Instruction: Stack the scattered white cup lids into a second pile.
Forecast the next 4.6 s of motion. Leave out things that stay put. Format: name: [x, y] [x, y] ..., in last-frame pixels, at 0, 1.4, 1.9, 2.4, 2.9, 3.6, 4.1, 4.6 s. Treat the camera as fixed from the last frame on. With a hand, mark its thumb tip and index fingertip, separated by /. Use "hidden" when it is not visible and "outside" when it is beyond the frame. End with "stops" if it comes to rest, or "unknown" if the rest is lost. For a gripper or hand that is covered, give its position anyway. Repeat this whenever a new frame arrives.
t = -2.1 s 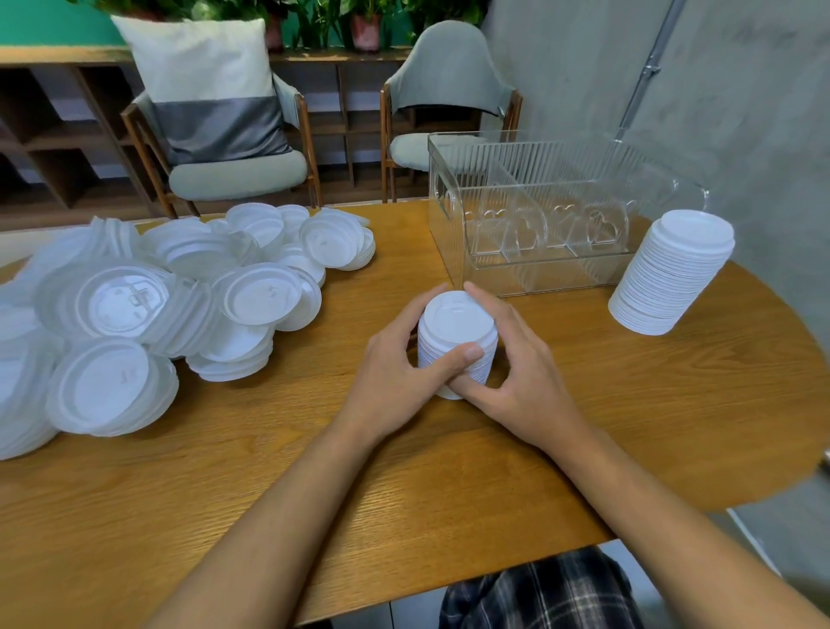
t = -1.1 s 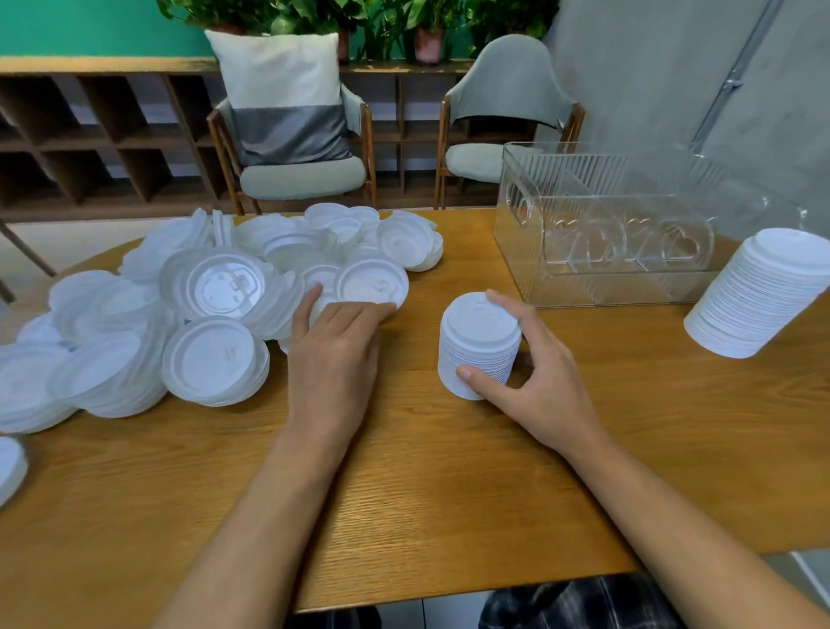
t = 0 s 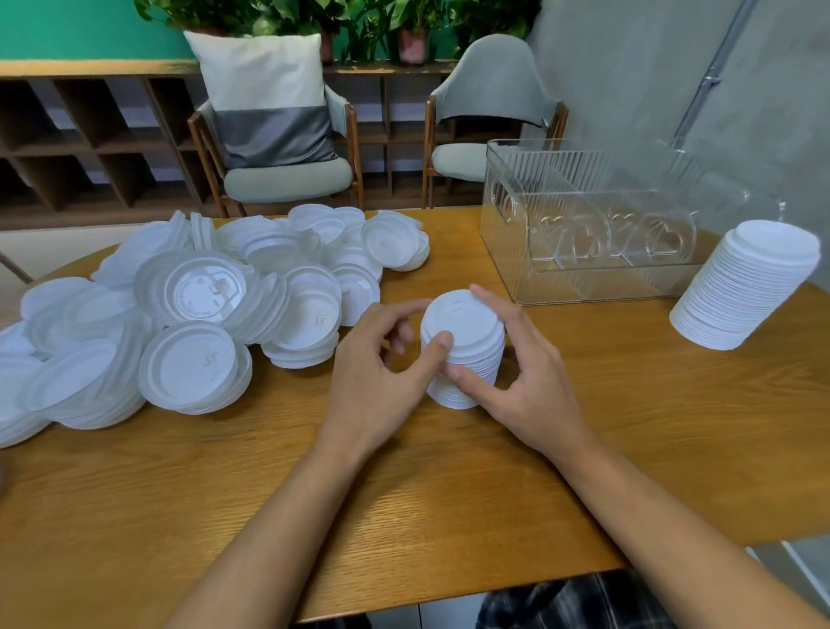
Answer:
stack of white cup lids: [460, 361] [457, 357] [466, 350] stops
white cup lid: [307, 319] [315, 311] [374, 301] [420, 276] [474, 316] stops
nested white cup lids: hidden hidden hidden hidden [326, 316] [326, 316] [325, 311] [366, 318]
left hand: [447, 336]/[437, 305] [334, 346]/[342, 319] [387, 334]/[376, 310] [389, 283]/[384, 247] [450, 290]/[465, 278] [477, 339]/[458, 292] [343, 350]/[349, 323] [384, 334]/[375, 318]

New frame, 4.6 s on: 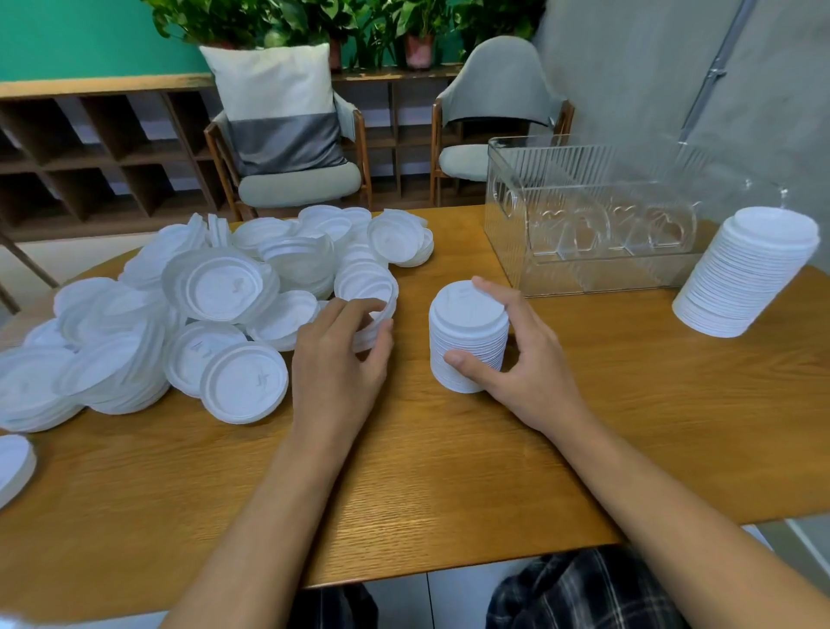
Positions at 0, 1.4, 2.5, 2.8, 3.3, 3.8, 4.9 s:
nested white cup lids: [370, 307] [459, 293] [470, 310] [471, 306] [471, 306] hidden hidden
white cup lid: hidden [409, 341] [409, 341] [396, 352] [386, 317] [457, 296] [473, 308]
left hand: [387, 323]/[379, 308] [426, 252]/[451, 269] [478, 335]/[466, 277] [430, 362]/[409, 334] [375, 300]/[383, 300] [437, 251]/[435, 275] [486, 323]/[469, 282]
right hand: [452, 355]/[473, 284] [457, 344]/[485, 273] [459, 349]/[480, 282] [453, 352]/[481, 280] [457, 347]/[481, 280] [461, 343]/[498, 261] [458, 353]/[482, 280]

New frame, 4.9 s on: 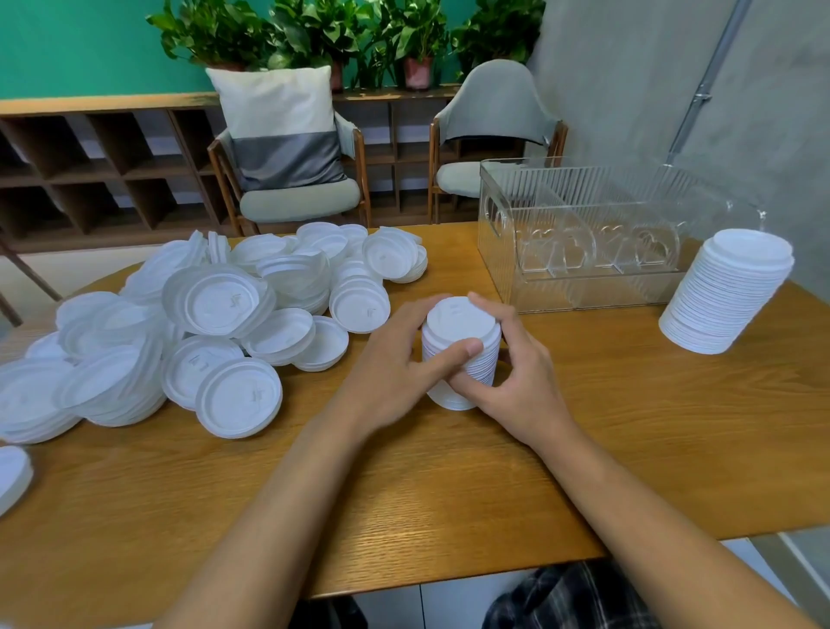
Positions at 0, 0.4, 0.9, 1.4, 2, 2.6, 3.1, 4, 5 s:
nested white cup lids: [322, 344] [322, 327] [341, 336] [361, 336] [380, 308] [449, 307] [454, 314] [462, 320] [463, 323]
left hand: [473, 340]/[458, 299] [348, 368]/[357, 344] [350, 363]/[364, 350] [365, 369]/[379, 348] [371, 318]/[368, 290] [414, 292]/[437, 285] [446, 329]/[440, 274] [496, 337]/[450, 301] [390, 373]/[369, 356]
right hand: [446, 369]/[471, 298] [443, 368]/[470, 296] [444, 367]/[471, 298] [443, 367]/[470, 297] [448, 362]/[472, 298] [448, 359]/[485, 279] [451, 359]/[485, 287] [459, 368]/[478, 290] [449, 367]/[474, 300]

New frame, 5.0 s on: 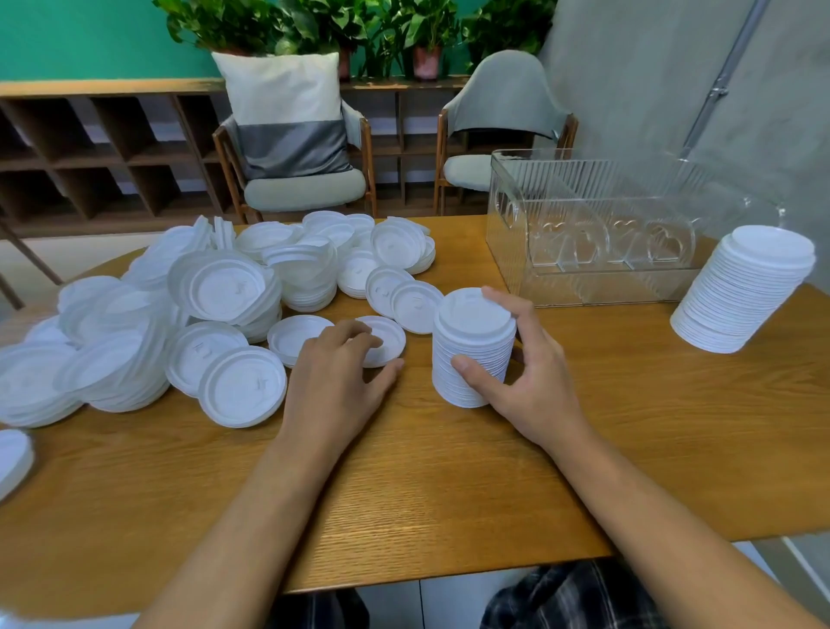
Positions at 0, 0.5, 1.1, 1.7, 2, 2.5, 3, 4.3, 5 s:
stack of white cup lids: [472, 348] [471, 349] [472, 355] [472, 352] [471, 351] [470, 352] [470, 354] [491, 339] [484, 348]
white cup lid: [380, 340] [381, 323] [460, 295] [476, 306] [474, 307] [472, 312] [471, 315] [494, 305] hidden
white cup lid: [416, 307] [416, 307] [416, 307] [416, 307] [416, 307] hidden hidden [426, 282] [482, 300]
left hand: [396, 364]/[376, 347] [380, 329]/[378, 319] [437, 262]/[440, 279] [475, 333]/[466, 257] [494, 339]/[459, 254] [481, 335]/[460, 264] [490, 345]/[467, 263] [412, 290]/[404, 264] [470, 304]/[458, 282]
right hand: [458, 359]/[485, 292] [459, 357]/[483, 293] [460, 351]/[498, 274] [459, 349]/[500, 275] [462, 348]/[489, 287] [460, 351]/[497, 279] [455, 363]/[489, 298] [477, 336]/[514, 285] [472, 340]/[500, 279]

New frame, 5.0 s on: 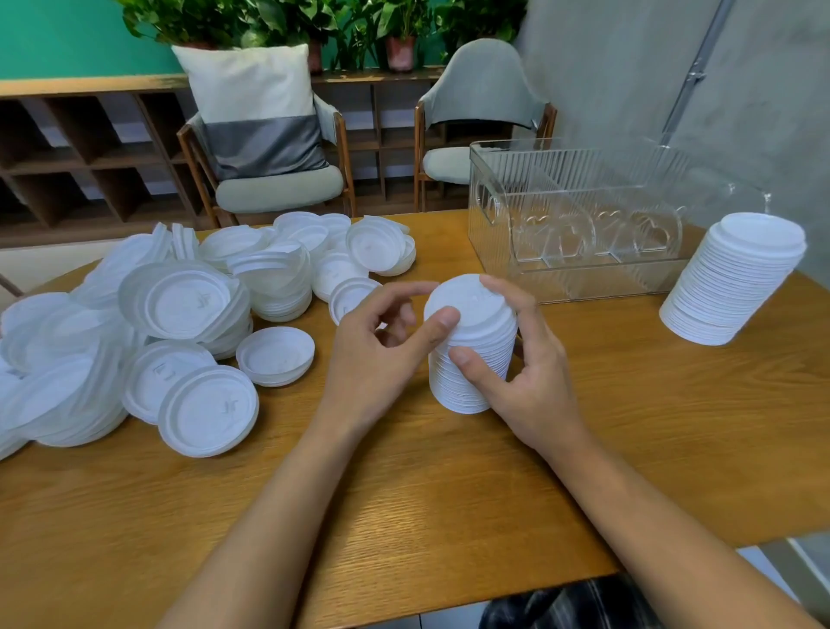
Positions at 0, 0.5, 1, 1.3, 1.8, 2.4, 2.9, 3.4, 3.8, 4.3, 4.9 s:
white cup lid: [353, 300] [353, 300] [353, 300] [353, 300] [353, 300] [353, 300] [353, 300] [359, 305] [366, 309] [384, 285] [452, 301]
left hand: [452, 311]/[439, 286] [483, 340]/[456, 280] [480, 342]/[448, 288] [475, 337]/[447, 288] [473, 335]/[446, 284] [475, 341]/[446, 282] [472, 345]/[448, 292] [380, 338]/[378, 311] [366, 338]/[374, 313] [364, 294]/[350, 252] [424, 289]/[435, 280]
right hand: [456, 349]/[484, 281] [452, 354]/[483, 279] [452, 357]/[486, 276] [449, 360]/[479, 283] [449, 356]/[478, 282] [453, 357]/[475, 296] [449, 362]/[470, 302] [445, 371]/[472, 296] [446, 372]/[471, 297] [448, 359]/[470, 297] [449, 358]/[478, 278]

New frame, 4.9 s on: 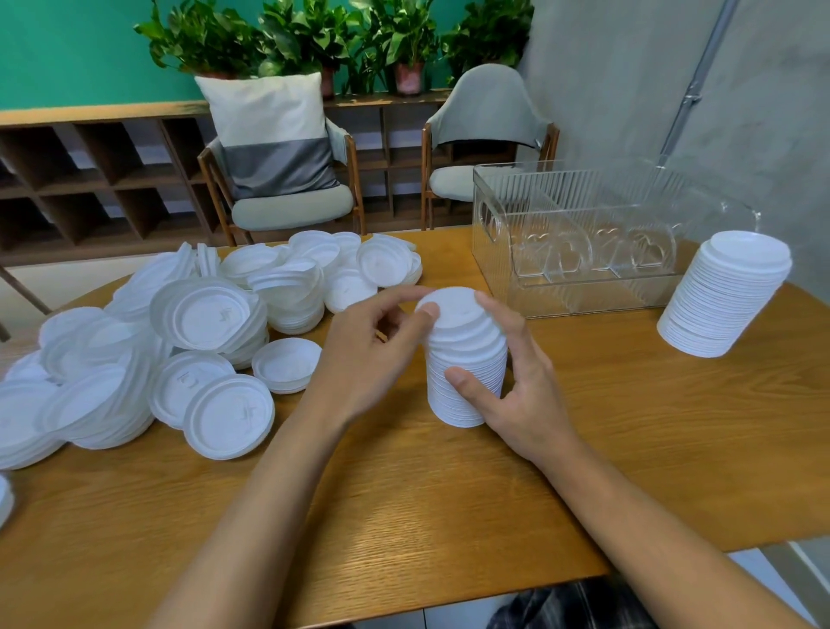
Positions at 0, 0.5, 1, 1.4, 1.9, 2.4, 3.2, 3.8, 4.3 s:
stack of white cup lids: [466, 371] [466, 369] [465, 369] [464, 369] [461, 371] [416, 377] [379, 370] [399, 370] [399, 382]
white cup lid: [453, 315] [457, 321] [463, 328] [462, 329] [460, 334] [415, 338] [392, 333] [392, 333] hidden
nested white cup lids: [287, 363] [287, 363] [287, 363] [287, 363] [287, 363] [287, 363] [300, 358] [322, 307] [366, 328]
left hand: [429, 304]/[438, 295] [466, 337]/[446, 280] [479, 354]/[457, 290] [501, 350]/[452, 306] [468, 370]/[446, 322] [446, 360]/[413, 314] [302, 371]/[321, 361] [295, 306]/[294, 264] [335, 301]/[357, 289]
right hand: [451, 368]/[478, 294] [451, 370]/[493, 286] [448, 376]/[486, 291] [449, 378]/[472, 300] [440, 408]/[458, 331] [396, 409]/[422, 312] [354, 401]/[385, 311] [377, 389]/[409, 313] [375, 383]/[415, 291]

